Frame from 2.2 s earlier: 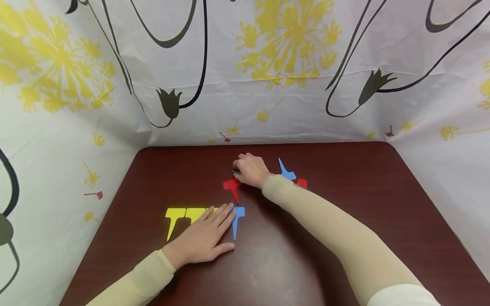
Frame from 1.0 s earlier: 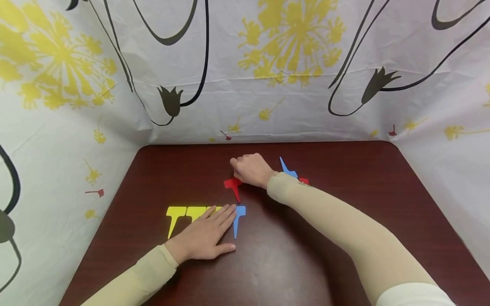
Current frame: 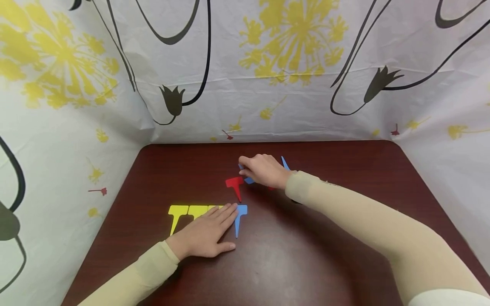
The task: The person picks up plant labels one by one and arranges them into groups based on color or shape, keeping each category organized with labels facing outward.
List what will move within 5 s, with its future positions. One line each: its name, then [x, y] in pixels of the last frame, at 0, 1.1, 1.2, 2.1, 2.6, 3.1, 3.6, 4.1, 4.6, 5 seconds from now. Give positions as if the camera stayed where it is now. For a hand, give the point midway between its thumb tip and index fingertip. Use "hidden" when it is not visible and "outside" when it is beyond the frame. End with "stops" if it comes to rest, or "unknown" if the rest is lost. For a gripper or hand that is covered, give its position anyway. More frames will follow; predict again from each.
blue T-shaped plant label: [247, 177] [250, 200] [252, 203] [257, 213] stops
right hand: [246, 172] [256, 204] [258, 209] [264, 214] [263, 213] [263, 214] [262, 214] [262, 198] [281, 169] [290, 161]

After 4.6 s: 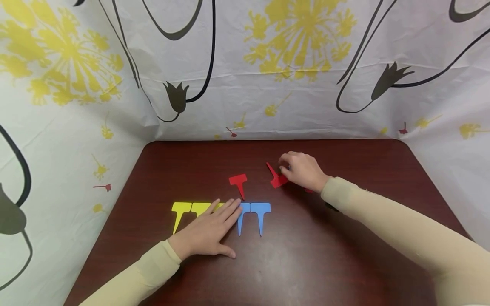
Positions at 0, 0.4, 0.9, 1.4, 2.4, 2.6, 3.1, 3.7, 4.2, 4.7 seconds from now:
blue T-shaped plant label: [292, 170] [292, 170] [291, 172] [291, 172] [277, 152] [276, 152] [275, 169] [274, 184] [277, 199] [279, 212]
left hand: [244, 232] [257, 226] [266, 227] [266, 228] unknown
right hand: [285, 167] [294, 159] [295, 162] [294, 161] [283, 152] [281, 154] [277, 167] [277, 186] [283, 201] [286, 220]

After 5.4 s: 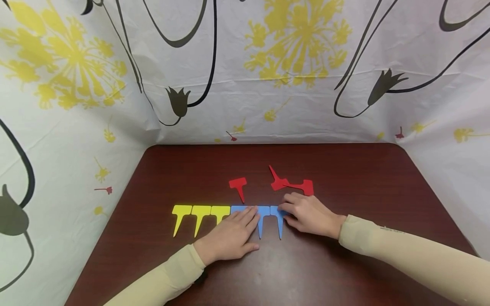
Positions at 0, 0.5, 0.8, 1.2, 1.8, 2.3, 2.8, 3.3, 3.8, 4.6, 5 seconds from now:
red T-shaped plant label: [239, 186] [239, 186] [239, 186] [239, 186] [239, 186] [239, 186] [235, 185] [234, 185] [235, 186] [255, 188] [269, 191]
right hand: [286, 216] [288, 216] [288, 216] [284, 210] [257, 195] [242, 189] [241, 188] [242, 191] [242, 191] [261, 196] [274, 199]

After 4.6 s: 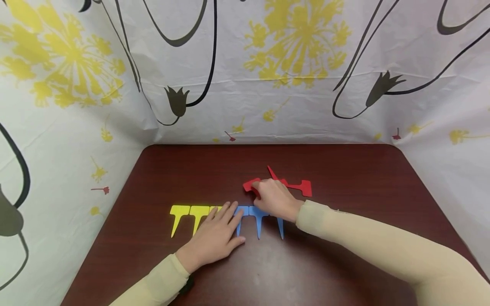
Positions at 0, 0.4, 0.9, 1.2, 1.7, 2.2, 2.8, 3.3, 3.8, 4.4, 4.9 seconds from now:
red T-shaped plant label: [253, 188] [268, 191] [284, 197] [292, 204] [300, 211] [298, 213] stops
right hand: [260, 196] [273, 200] [288, 204] [297, 210] [304, 220] [302, 215] [301, 211] [301, 212] [300, 211] [293, 195] [283, 174]

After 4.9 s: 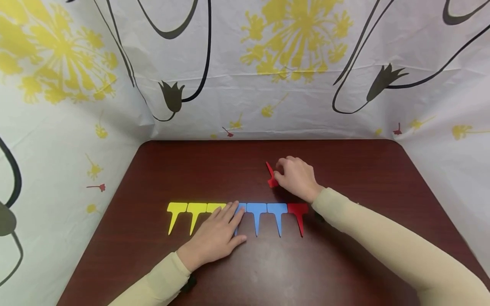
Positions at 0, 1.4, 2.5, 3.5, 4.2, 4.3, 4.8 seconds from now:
red T-shaped plant label: [273, 178] [268, 175] [267, 170] [287, 181] [305, 194] [308, 198] [316, 204]
right hand: [281, 171] [272, 173] [271, 172] [292, 187] [314, 201] [319, 203] [327, 214]

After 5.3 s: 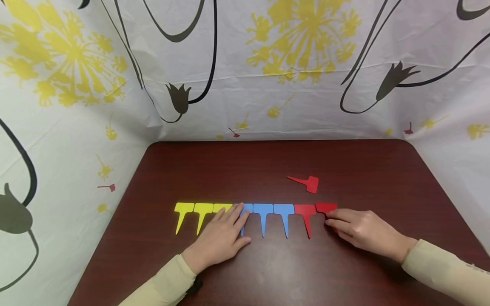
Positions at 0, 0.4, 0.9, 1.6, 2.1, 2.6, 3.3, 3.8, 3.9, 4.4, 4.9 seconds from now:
red T-shaped plant label: [309, 183] [309, 183] [309, 183] [309, 183] [309, 183] [309, 183] [309, 183] [296, 181] [294, 181] hidden hidden
right hand: [335, 226] [336, 217] [335, 215] [336, 215] [334, 210] [320, 187] [303, 181] [305, 180] stops

